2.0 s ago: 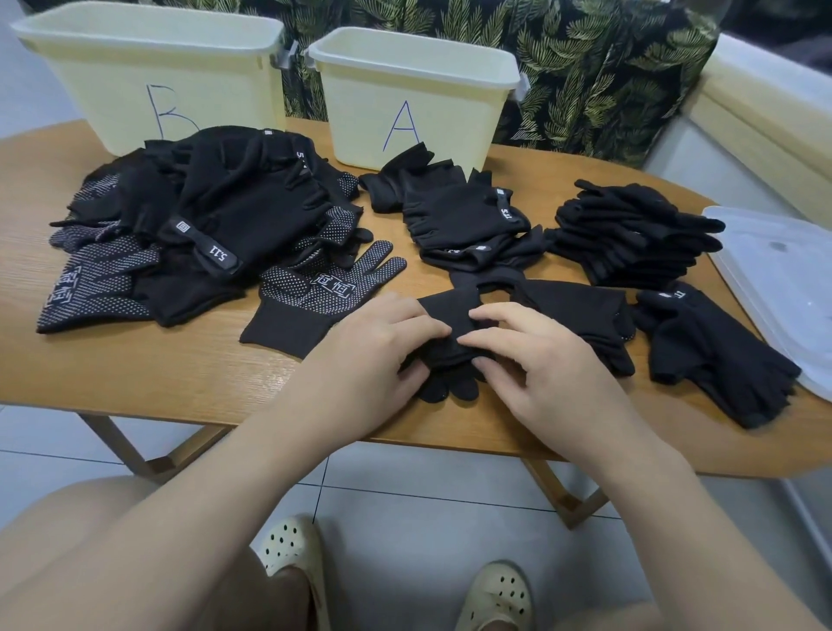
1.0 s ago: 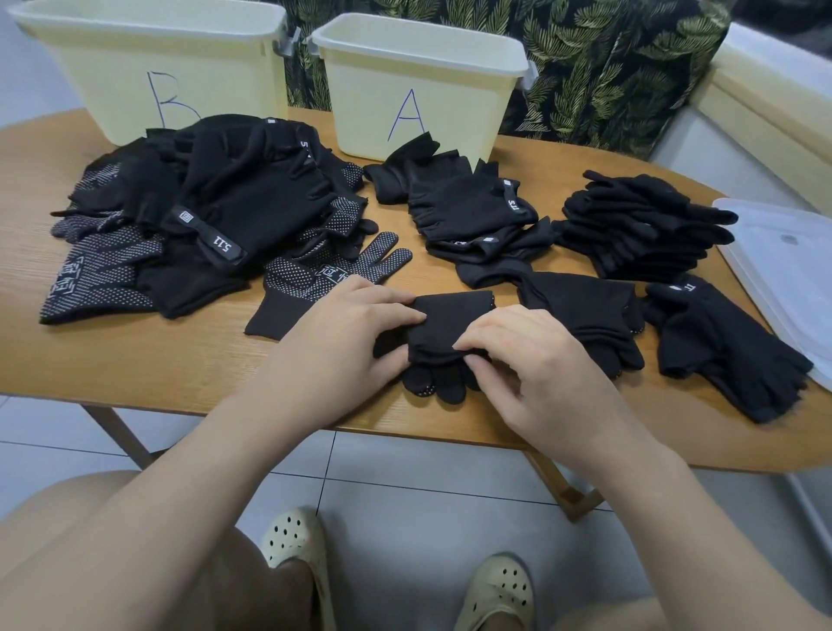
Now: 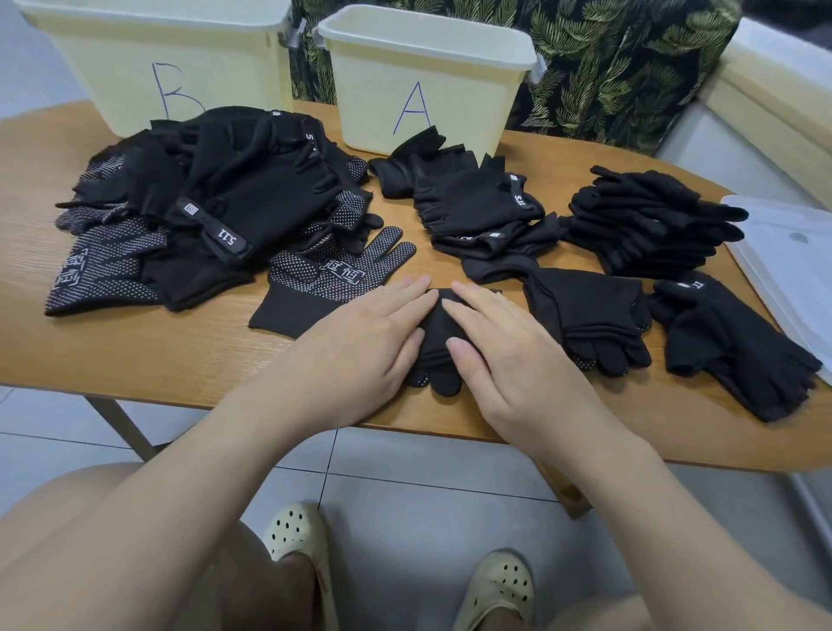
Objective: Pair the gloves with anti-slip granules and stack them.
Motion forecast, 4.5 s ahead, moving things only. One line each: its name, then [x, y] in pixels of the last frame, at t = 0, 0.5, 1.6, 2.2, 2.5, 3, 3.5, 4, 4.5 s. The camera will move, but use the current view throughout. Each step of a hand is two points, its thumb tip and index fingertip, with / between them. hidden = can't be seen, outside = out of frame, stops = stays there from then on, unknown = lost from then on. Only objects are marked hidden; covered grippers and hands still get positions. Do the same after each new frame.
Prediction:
folded pair of black dotted gloves: [438, 338] [447, 336] [488, 320] [606, 294] [616, 288] [616, 292] [605, 298] [601, 301] [589, 301]
left hand: [424, 332]/[432, 292] [421, 330]/[418, 299] [496, 280]/[492, 267] [556, 258]/[541, 257] [569, 258]/[554, 257] [563, 259]/[550, 261] [554, 264]/[542, 264] [603, 308]/[589, 256] [592, 313]/[583, 259]
right hand: [455, 336]/[447, 304] [458, 356]/[478, 298] [522, 304]/[507, 277] [633, 260]/[621, 262] [641, 261]/[633, 277] [645, 271]/[644, 265] [665, 293]/[676, 274] [625, 282]/[614, 250] [596, 305]/[602, 261]

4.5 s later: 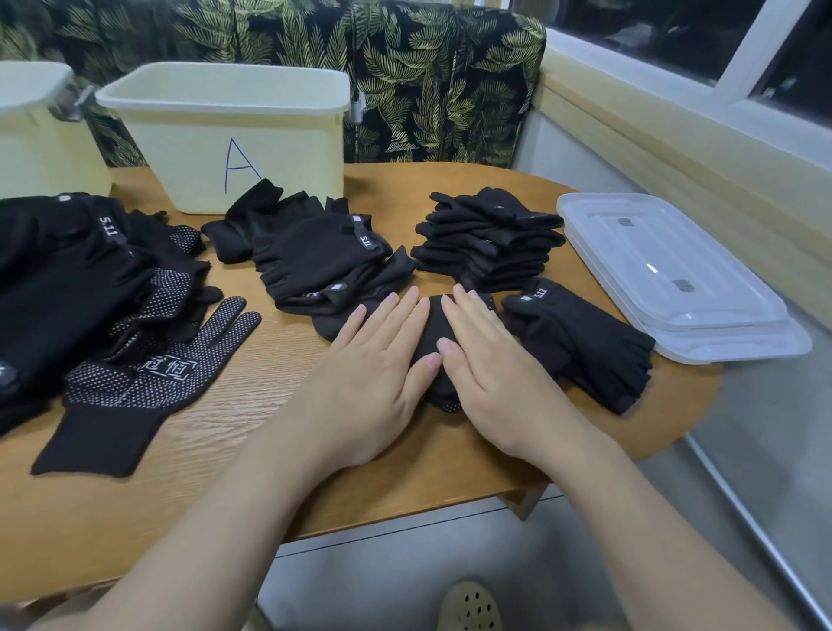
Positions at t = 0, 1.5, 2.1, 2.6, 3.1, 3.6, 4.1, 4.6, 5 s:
black glove with white grip dots: [143, 385] [189, 401] [293, 444] [306, 441] [271, 428] [253, 440] stops
black fingerless glove: [49, 306] [49, 306] [49, 306] [49, 306] [49, 306] [56, 300] [53, 297] [104, 316] [174, 320]
left hand: [433, 355]/[426, 294] [177, 492]/[207, 470] [193, 481]/[210, 446] [246, 452]/[266, 393] [215, 479]/[235, 375] [63, 384]/[68, 342] outside outside [15, 344]/[56, 345]
right hand: [445, 340]/[447, 290] [179, 397]/[195, 359] [294, 434]/[260, 385] [296, 444]/[267, 380] [237, 468]/[240, 362] [192, 394]/[178, 354] [140, 384]/[114, 345] [67, 381]/[125, 307] [160, 342]/[214, 276]

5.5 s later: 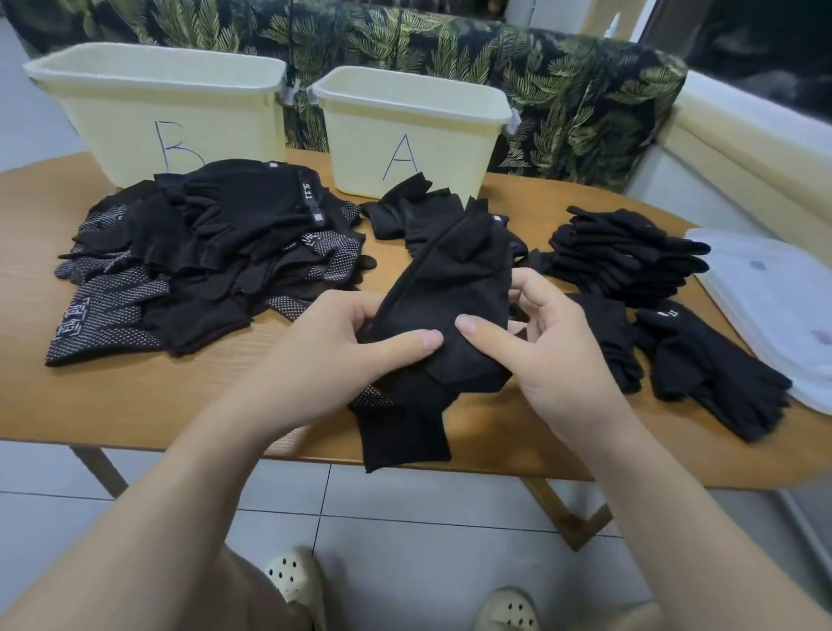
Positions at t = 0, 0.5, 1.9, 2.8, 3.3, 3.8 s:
black fingerless glove: [439, 306] [438, 335] [311, 381] [284, 398] stops
black fingerless glove: [250, 208] [250, 208] [250, 208] [247, 202] [234, 181] [226, 215]
left hand: [433, 339]/[441, 333] [431, 308]/[442, 295] [302, 413]/[320, 341] [235, 253]/[239, 223] [226, 236]/[229, 225] [223, 241]/[237, 222]
right hand: [463, 324]/[468, 294] [476, 330]/[459, 313] [382, 358]/[382, 310] [287, 196]/[315, 184] [283, 168]/[282, 163] [292, 182]/[300, 174]

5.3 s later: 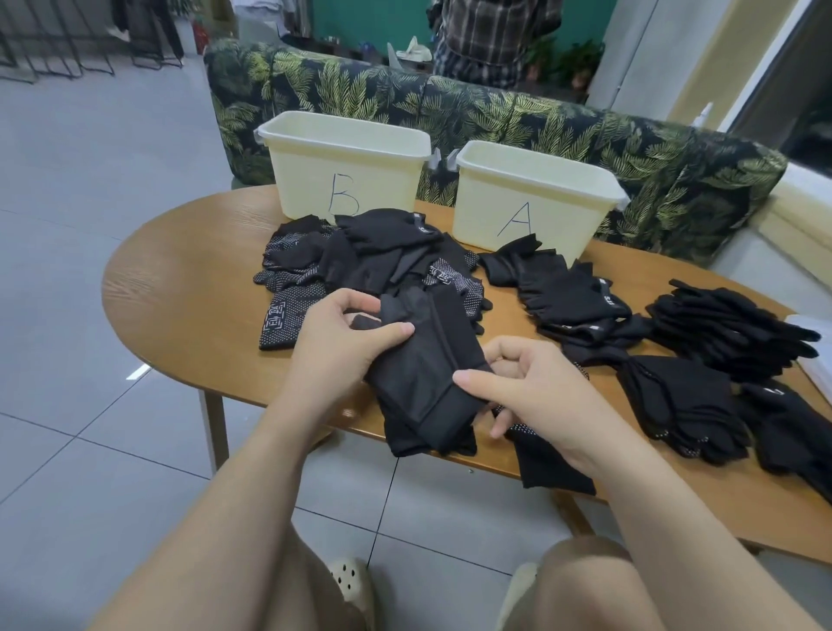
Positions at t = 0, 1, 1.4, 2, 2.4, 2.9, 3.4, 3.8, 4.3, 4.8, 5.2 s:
black fingerless glove: [426, 364] [422, 353] [410, 374] [409, 386] [407, 374] [389, 343] [396, 388] stops
black fingerless glove with 5.11 strap: [387, 230] [387, 230] [387, 230] [387, 230] [387, 230] [387, 230] [380, 227] [383, 220] [432, 202] [497, 219] [429, 293]
left hand: [410, 328]/[383, 311] [396, 310]/[400, 311] [382, 338]/[380, 326] [389, 343]/[377, 311] [430, 388]/[426, 343] [403, 359]/[406, 320] [368, 304]/[386, 305] [317, 272]/[333, 270] [383, 282]/[373, 258] [409, 285]/[415, 279] [409, 251]/[415, 292]
right hand: [457, 376]/[464, 377] [450, 357]/[443, 365] [447, 381]/[446, 400] [433, 403]/[456, 407] [426, 395]/[451, 398] [413, 359]/[432, 366] [418, 245]/[410, 228] [420, 212]/[417, 214] [457, 171]/[465, 196] [528, 185]/[537, 212] [428, 293]/[427, 292]

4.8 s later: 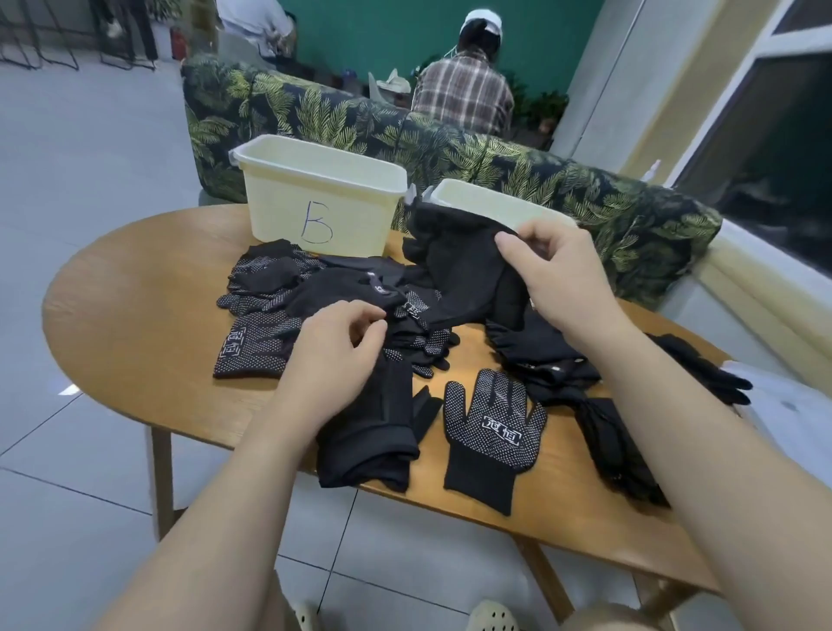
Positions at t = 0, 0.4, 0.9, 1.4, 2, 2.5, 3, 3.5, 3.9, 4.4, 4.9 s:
black fingerless glove: [373, 416] [373, 416] [373, 416] [373, 416] [373, 416] [373, 416] [373, 416] [361, 468] [357, 454] [396, 446] [471, 453]
black fingerless glove with 5.11 strap: [468, 267] [399, 339] [366, 367] [350, 377] [356, 399] [359, 398] [359, 400] [360, 395] [361, 368] [404, 363] [482, 371]
left hand: [379, 323]/[385, 317] [382, 296]/[385, 334] [347, 330]/[364, 317] [307, 354]/[314, 361] [315, 378]/[291, 393] [317, 366]/[300, 389] [320, 374]/[295, 396] [316, 352]/[295, 364] [323, 323]/[342, 322] [394, 368]/[399, 352] [451, 371]/[452, 370]
right hand: [498, 236]/[506, 262] [398, 337]/[398, 335] [406, 335]/[388, 341] [394, 351]/[393, 358] [403, 380]/[413, 371] [405, 380]/[411, 376] [400, 369]/[410, 357] [385, 362]/[402, 354] [391, 356]/[379, 353] [425, 350]/[422, 327] [493, 368]/[495, 350]

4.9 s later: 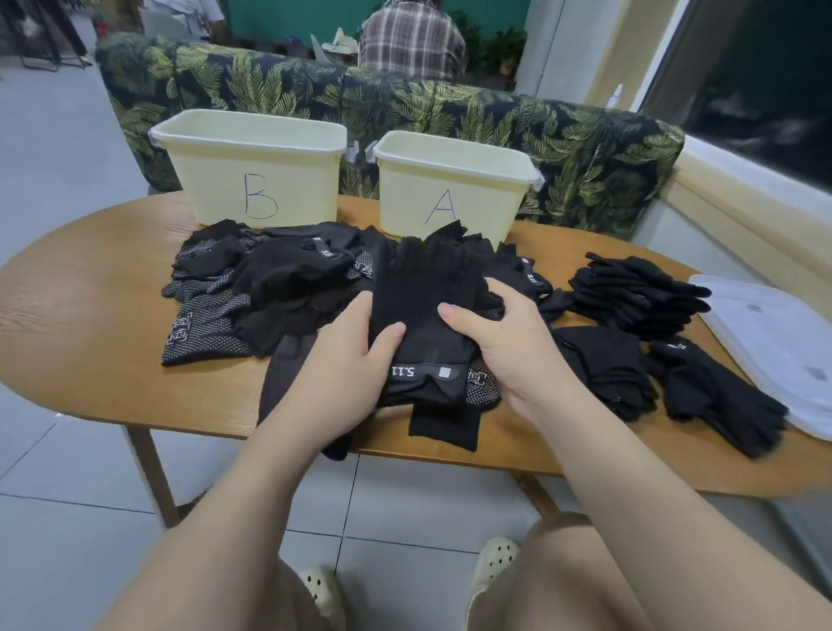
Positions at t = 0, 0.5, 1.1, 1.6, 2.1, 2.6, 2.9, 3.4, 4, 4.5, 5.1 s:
black fingerless glove: [286, 384] [286, 384] [286, 384] [286, 384] [286, 384] [286, 384] [286, 384] [286, 384] [286, 384] [286, 384] [351, 396]
black fingerless glove: [422, 393] [544, 401] hidden hidden hidden hidden hidden hidden hidden hidden hidden
black fingerless glove with 5.11 strap: [426, 312] [530, 324] [690, 346] [737, 360] [731, 366] [715, 372] [705, 382] [693, 375] [704, 376] stops
left hand: [398, 319]/[402, 317] [529, 322]/[533, 313] [738, 387]/[702, 378] [746, 323]/[733, 315] [732, 331]/[759, 310] [717, 325]/[732, 322] [702, 343]/[706, 339] [690, 349]/[694, 339] [671, 324]/[689, 318] [414, 309]/[432, 310] [385, 375]/[363, 362]
right hand: [443, 310]/[443, 292] [565, 323]/[566, 298] [747, 361]/[747, 342] outside/[807, 355] [786, 388]/[786, 374] [792, 394]/[795, 389] [795, 403]/[808, 388] [719, 400]/[712, 362] [693, 400]/[721, 366] [569, 370]/[559, 342] [394, 368]/[398, 344]

